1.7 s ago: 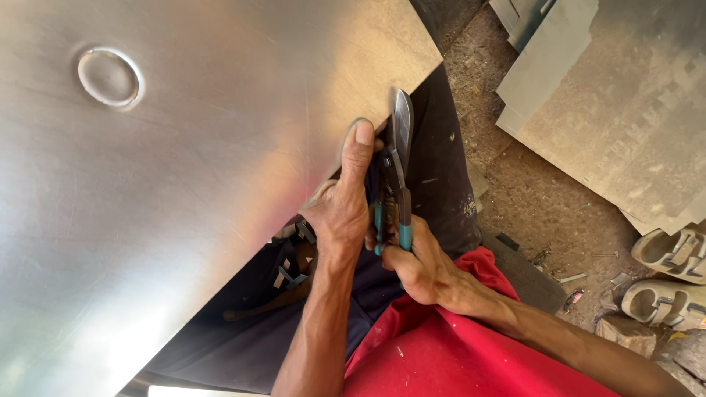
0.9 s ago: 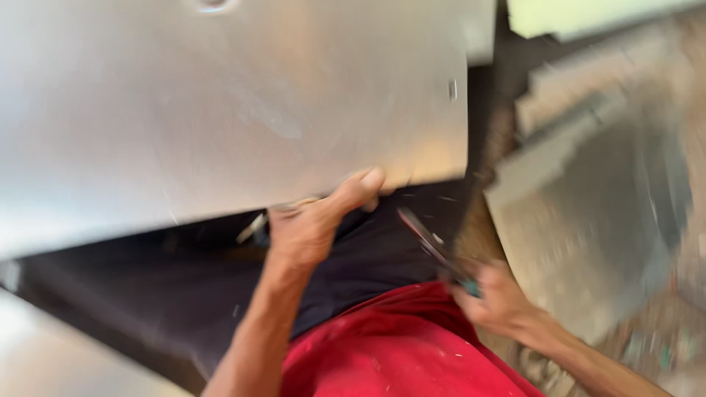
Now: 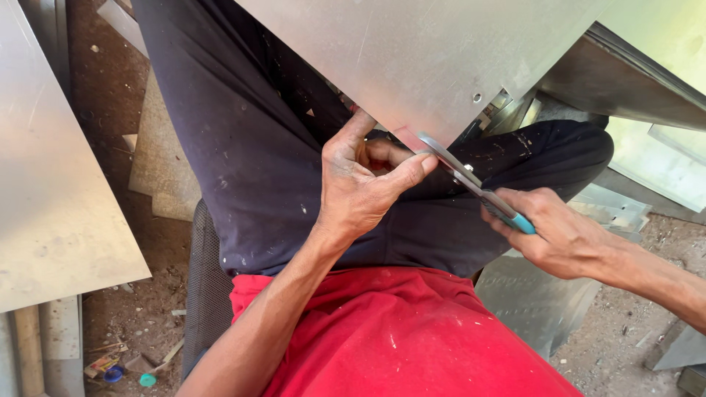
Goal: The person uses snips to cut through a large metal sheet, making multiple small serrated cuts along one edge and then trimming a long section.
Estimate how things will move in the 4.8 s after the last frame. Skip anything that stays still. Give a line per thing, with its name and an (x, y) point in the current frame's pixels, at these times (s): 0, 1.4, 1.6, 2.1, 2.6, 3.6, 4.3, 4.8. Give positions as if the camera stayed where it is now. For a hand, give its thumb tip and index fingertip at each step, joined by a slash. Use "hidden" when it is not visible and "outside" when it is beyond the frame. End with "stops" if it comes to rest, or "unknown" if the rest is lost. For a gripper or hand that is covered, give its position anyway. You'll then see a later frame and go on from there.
large metal sheet: (419, 50) (534, 53) (547, 60) (522, 41) (470, 68) (467, 86) (441, 77) (337, 62)
tin snips with teal handles: (477, 187) (504, 226) (512, 219) (517, 222) (516, 225) (496, 206) (537, 241) (523, 222)
left hand: (429, 161)/(415, 119) (587, 172)/(586, 166) (598, 174)/(594, 166) (499, 127)/(493, 141) (511, 144)/(508, 143) (558, 163)/(552, 150) (568, 195)/(555, 171) (250, 126)/(262, 124)
right hand: (511, 236)/(490, 219) (495, 287)/(486, 269) (506, 278)/(499, 258) (511, 286)/(498, 267) (538, 293)/(513, 260) (482, 269)/(475, 255) (507, 286)/(497, 275) (500, 267)/(486, 257)

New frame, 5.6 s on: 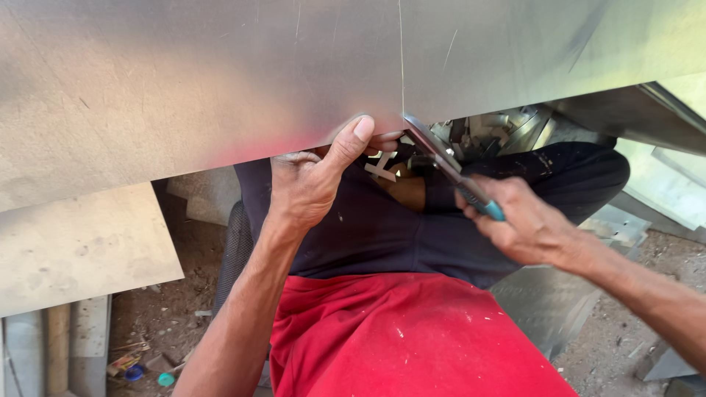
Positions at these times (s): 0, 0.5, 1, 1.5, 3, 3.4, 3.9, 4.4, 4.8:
large metal sheet: (276, 72) (363, 101) (403, 101) (331, 83) (548, 74) (505, 62) (506, 55) (489, 45) (483, 43)
tin snips with teal handles: (452, 171) (493, 225) (526, 205) (493, 278) (557, 315) (557, 315) (557, 315) (557, 315) (491, 280)
small dark rectangular metal piece: hidden hidden hidden hidden (605, 207) (583, 196) (574, 199) (565, 202) (551, 252)
left hand: (365, 130)/(376, 126) (519, 172)/(512, 160) (522, 157)/(514, 157) (513, 173)/(497, 160) (560, 206)/(529, 226) (523, 207)/(502, 226) (527, 196)/(507, 211) (517, 208)/(492, 221) (442, 141)/(424, 164)
right hand: (481, 219)/(468, 207) (475, 298)/(461, 272) (559, 250)/(563, 249) (514, 327)/(526, 323) (633, 222)/(648, 218) (614, 216)/(618, 206) (569, 337)/(559, 319) (596, 242)/(593, 233) (502, 318)/(528, 288)

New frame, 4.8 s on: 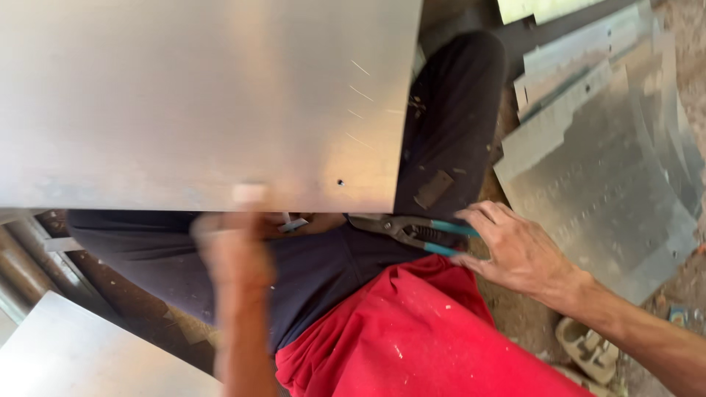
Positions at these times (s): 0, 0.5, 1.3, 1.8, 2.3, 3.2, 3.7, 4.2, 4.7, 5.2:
large metal sheet: (210, 105) (280, 75) (329, 63) (257, 99) (254, 109) (275, 87) (264, 78) (205, 118) (125, 180) (176, 137)
tin snips with teal handles: (417, 232) (483, 240) (486, 175) (452, 219) (381, 202) (390, 178) (416, 175) (406, 179) (301, 186) (333, 168)
left hand: (253, 184)/(267, 203) (432, 123)/(428, 125) (470, 111)/(465, 113) (249, 157)/(251, 176) (292, 210)/(297, 207) (349, 199)/(349, 202) (293, 204)/(267, 189) (245, 212)/(263, 220) (172, 265)/(177, 252) (161, 216)/(188, 240)
right hand: (457, 252)/(458, 212) (481, 267)/(477, 260) (492, 230)/(484, 234) (485, 249)/(465, 236) (427, 235)/(395, 219) (434, 205)/(430, 201) (455, 203)/(453, 198) (445, 203)/(421, 197) (357, 192)/(333, 187) (397, 179)/(381, 176)

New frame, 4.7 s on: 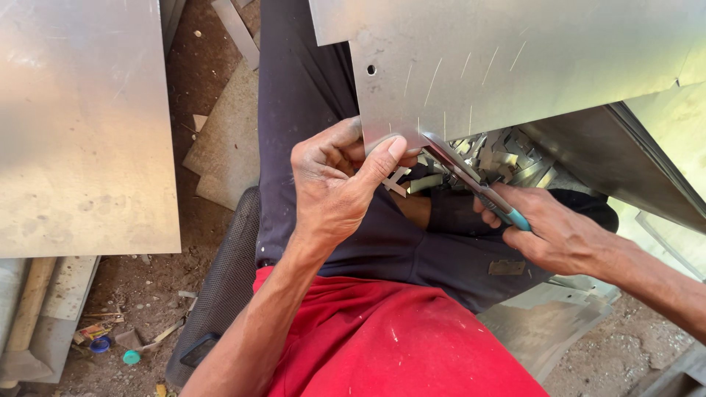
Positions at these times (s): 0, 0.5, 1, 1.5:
large metal sheet: (485, 55) (520, 69) (584, 123) (632, 151)
tin snips with teal handles: (474, 184) (498, 196) (525, 304) (537, 294)
left hand: (398, 144)/(401, 136) (423, 97)/(400, 133) (598, 258)/(594, 255) (621, 264)/(614, 267)
right hand: (513, 234)/(483, 207) (540, 254)/(514, 236) (493, 349)/(482, 302) (509, 328)/(503, 313)

